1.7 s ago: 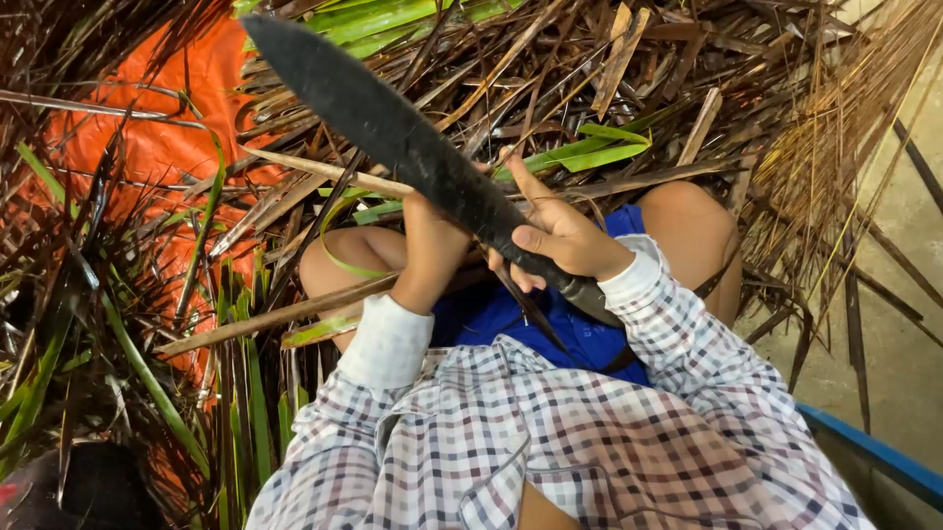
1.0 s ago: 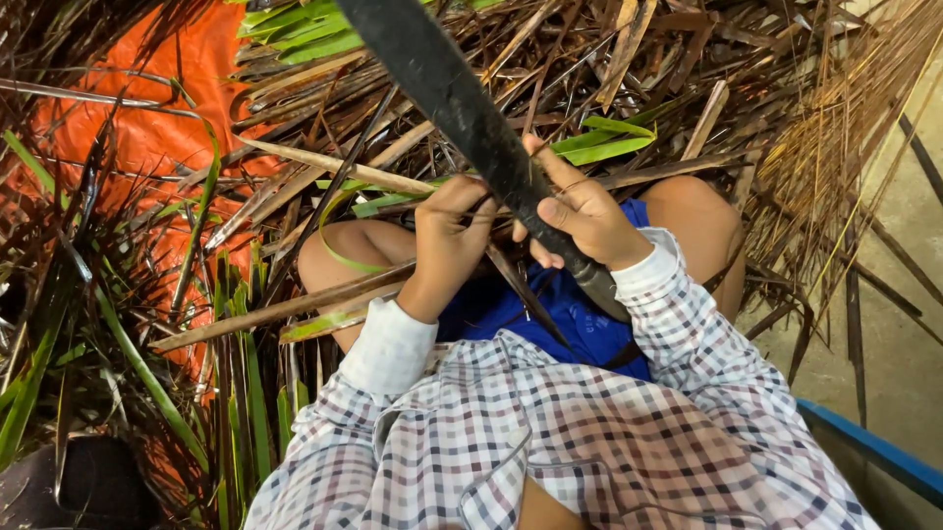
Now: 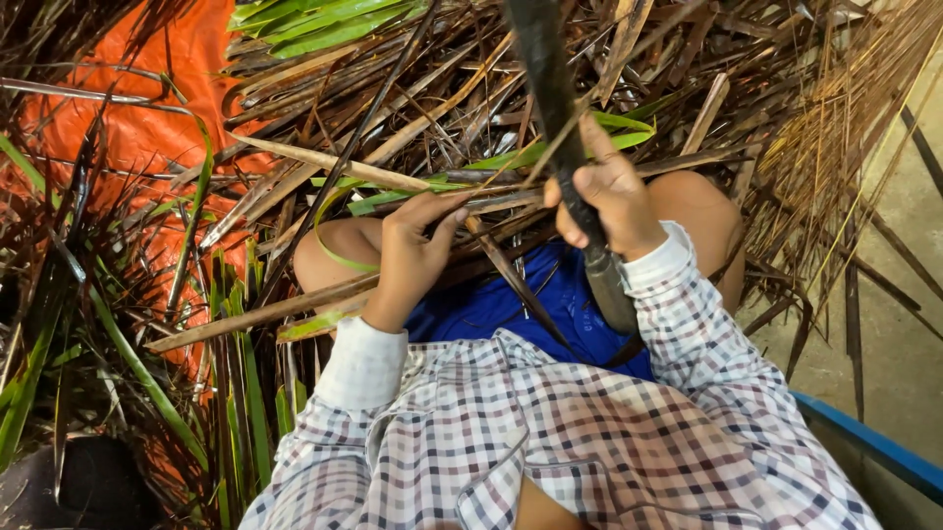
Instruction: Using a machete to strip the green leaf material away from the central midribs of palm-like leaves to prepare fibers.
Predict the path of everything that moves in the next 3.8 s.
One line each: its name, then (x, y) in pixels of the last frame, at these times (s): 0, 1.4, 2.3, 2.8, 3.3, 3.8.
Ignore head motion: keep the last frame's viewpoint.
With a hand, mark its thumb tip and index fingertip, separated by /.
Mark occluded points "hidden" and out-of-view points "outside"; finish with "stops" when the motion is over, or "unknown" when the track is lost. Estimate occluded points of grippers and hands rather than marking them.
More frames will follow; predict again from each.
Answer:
black machete: (556, 110) (448, 184) (488, 146) (449, 173) (536, 109) (464, 76)
thin leaf midrib: (516, 165) (477, 174) (496, 175) (478, 176) (498, 153) (457, 139)
left hand: (462, 209)/(467, 191) (466, 202)/(472, 195) (450, 213)/(453, 197) (451, 205)/(463, 197) (417, 229)/(422, 210) (355, 226)/(362, 206)
right hand: (578, 170)/(576, 107) (504, 235)/(485, 174) (532, 203)/(527, 136) (506, 231)/(492, 163) (563, 170)/(557, 106) (528, 158)/(507, 79)

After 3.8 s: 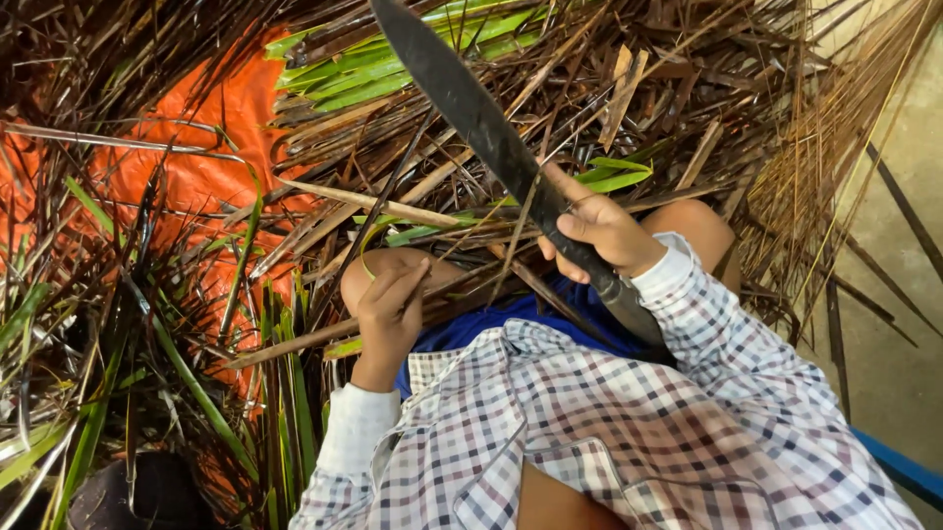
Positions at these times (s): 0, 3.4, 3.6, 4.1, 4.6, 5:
black machete: (508, 162) (667, 42) (555, 80) (388, 237) (408, 232) (413, 191)
thin leaf midrib: (501, 206) (484, 204) (475, 199) (442, 182) (450, 199) (464, 185)
left hand: (422, 274)/(429, 259) (250, 366)/(241, 364) (316, 311)/(312, 306) (415, 270)/(413, 264) (427, 268)/(429, 262) (429, 271)/(428, 258)
right hand: (559, 223)/(540, 162) (667, 81)/outside (583, 152)/(611, 47) (448, 257)/(411, 201) (463, 256)/(428, 213) (476, 232)/(445, 178)

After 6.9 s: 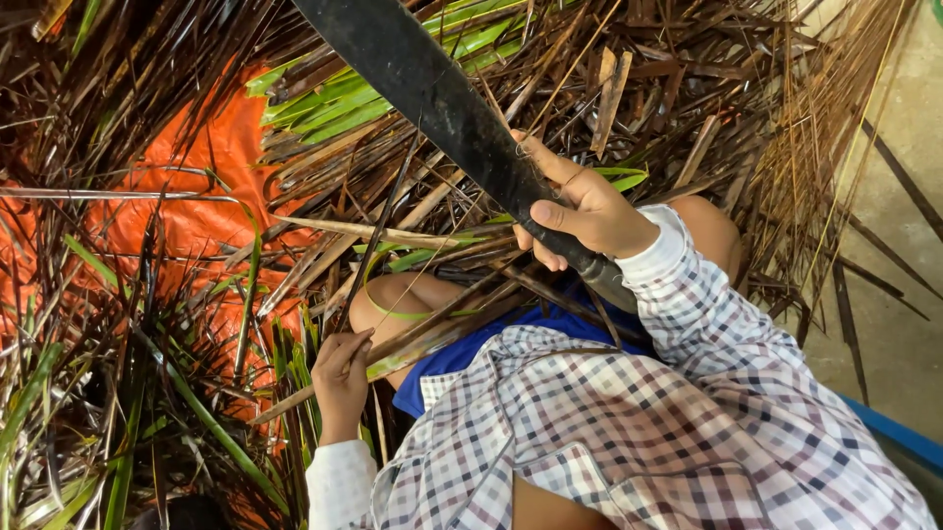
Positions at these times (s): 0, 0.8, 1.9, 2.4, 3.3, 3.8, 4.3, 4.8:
black machete: (464, 130) (418, 224) (514, 119) (541, 121) (525, 120) (394, 260) (426, 179) (462, 138)
thin leaf midrib: (501, 169) (475, 201) (535, 168) (538, 164) (528, 172) (435, 232) (482, 201) (505, 187)
left hand: (365, 339)/(372, 329) (447, 247)/(459, 256) (417, 301)/(426, 289) (388, 310)/(392, 299) (366, 322)/(363, 316) (402, 276)/(412, 277) (402, 290)/(404, 277) (396, 306)/(398, 295)
right hand: (531, 211)/(509, 136) (498, 266)/(465, 198) (564, 208)/(550, 126) (576, 200)/(566, 118) (575, 218)/(561, 126) (479, 300)/(436, 236) (515, 260)/(482, 183) (543, 239)/(524, 158)

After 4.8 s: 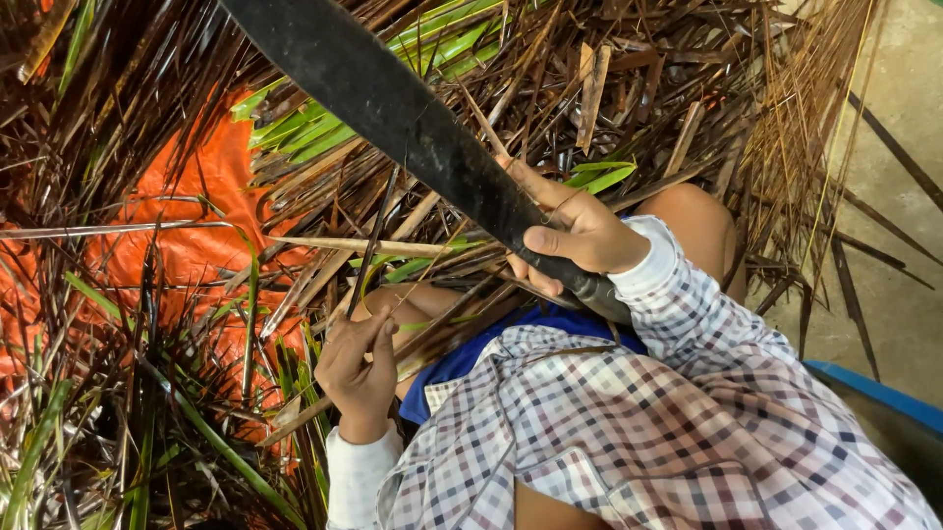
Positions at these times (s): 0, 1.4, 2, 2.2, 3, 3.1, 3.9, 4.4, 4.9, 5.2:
black machete: (435, 147) (525, 123) (552, 110) (559, 106) (596, 94) (598, 95) (480, 137) (445, 145) (446, 167) (420, 180)
thin leaf midrib: (486, 191) (503, 197) (489, 204) (489, 204) (449, 234) (449, 235) (285, 229) (415, 177) (501, 203) (482, 199)
long brown leaf strip: (405, 353) (405, 353) (405, 353) (405, 353) (405, 353) (405, 353) (334, 301) (380, 283) (366, 279) (366, 279)
left hand: (387, 318)/(387, 308) (336, 353)/(328, 348) (304, 383)/(296, 376) (299, 392)/(292, 383) (231, 442)/(232, 423) (230, 448)/(234, 425) (198, 331)/(205, 331) (340, 295)/(332, 298) (474, 320)/(473, 294) (461, 230)/(462, 224)
right hand: (525, 241)/(498, 162) (577, 211)/(565, 122) (592, 199)/(587, 104) (595, 195)/(592, 102) (614, 168)/(622, 71) (615, 164)/(624, 68) (539, 219)/(517, 145) (512, 237)/(481, 163) (512, 241)/(477, 185) (505, 261)/(468, 203)

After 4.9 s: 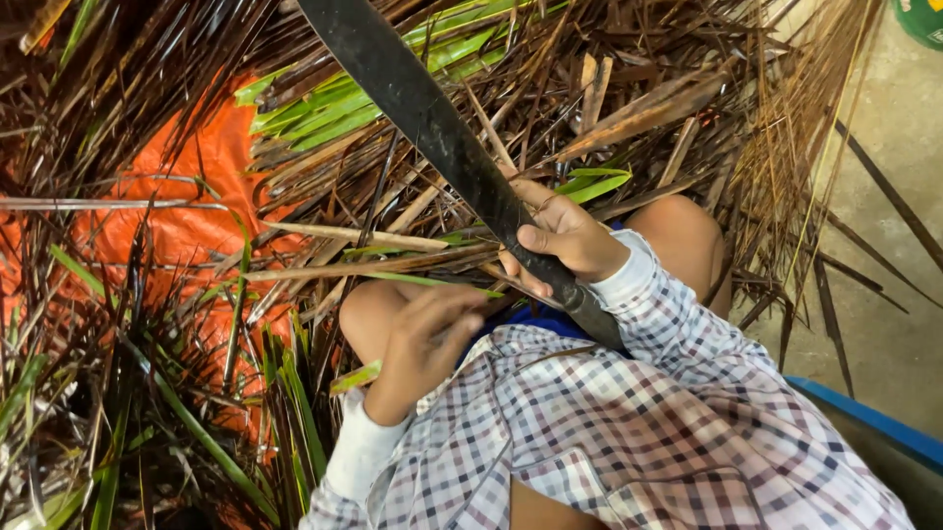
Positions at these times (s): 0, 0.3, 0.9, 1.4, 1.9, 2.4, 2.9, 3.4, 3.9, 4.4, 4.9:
black machete: (457, 159) (429, 172) (423, 196) (453, 157) (433, 231) (498, 156) (489, 195) (542, 238) (557, 257) stops
thin leaf midrib: (508, 199) (491, 192) (446, 224) (445, 236) (420, 254) (423, 256) (422, 258) (418, 257) (602, 181) (794, 170) (859, 140)
left hand: (474, 312)/(474, 287) (468, 221)/(470, 216) (440, 235)/(457, 228) (432, 243)/(446, 234) (413, 255)/(433, 253) (413, 260)/(429, 255) (408, 263)/(421, 257) (404, 264)/(411, 260) (454, 284)/(452, 286) (450, 280)/(463, 255) (400, 270)/(399, 272)
right hand: (517, 236)/(486, 179) (510, 255)/(476, 196) (496, 262)/(462, 214) (522, 227)/(503, 212) (490, 264)/(465, 246) (526, 209)/(506, 187) (524, 223)/(505, 200) (537, 233)/(537, 213) (599, 197)/(599, 195) (690, 205)/(690, 201) (827, 259)/(809, 266)

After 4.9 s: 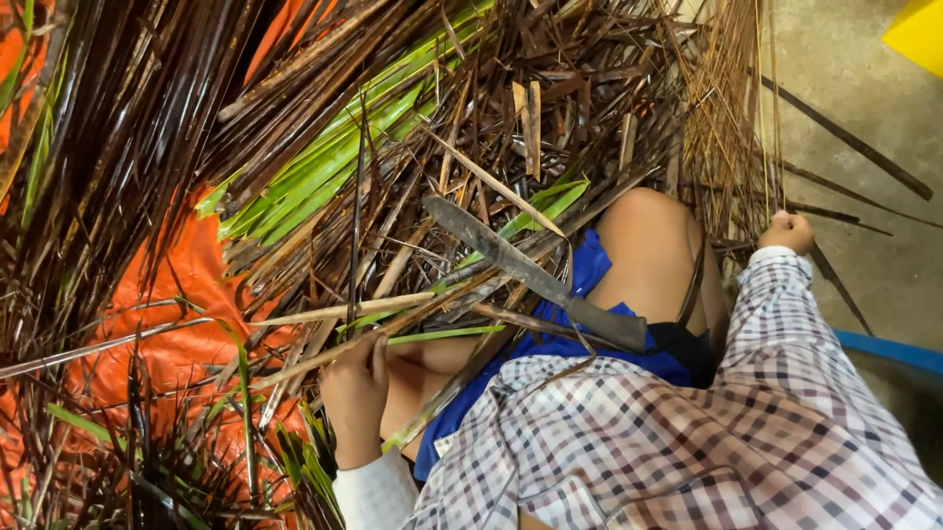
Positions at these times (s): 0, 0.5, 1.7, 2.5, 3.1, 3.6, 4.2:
black machete: (533, 275) (533, 275) (533, 275) (501, 285) (497, 268) (413, 352) (423, 351)
green palm leaflet: hidden hidden (376, 158) (387, 147) (342, 183) (369, 194) (456, 201)
left hand: (379, 341)/(379, 342) (346, 362)/(348, 309) (321, 194)/(323, 156) (313, 181)/(315, 171) (304, 204)/(285, 206) (379, 313)/(400, 303) (452, 376)/(434, 341)
right hand: (784, 210)/(770, 220) (751, 222)/(749, 196) (603, 253)/(593, 235) (508, 298)/(520, 289) (521, 285)/(512, 271) (496, 358)/(455, 308) (483, 366)/(453, 287)

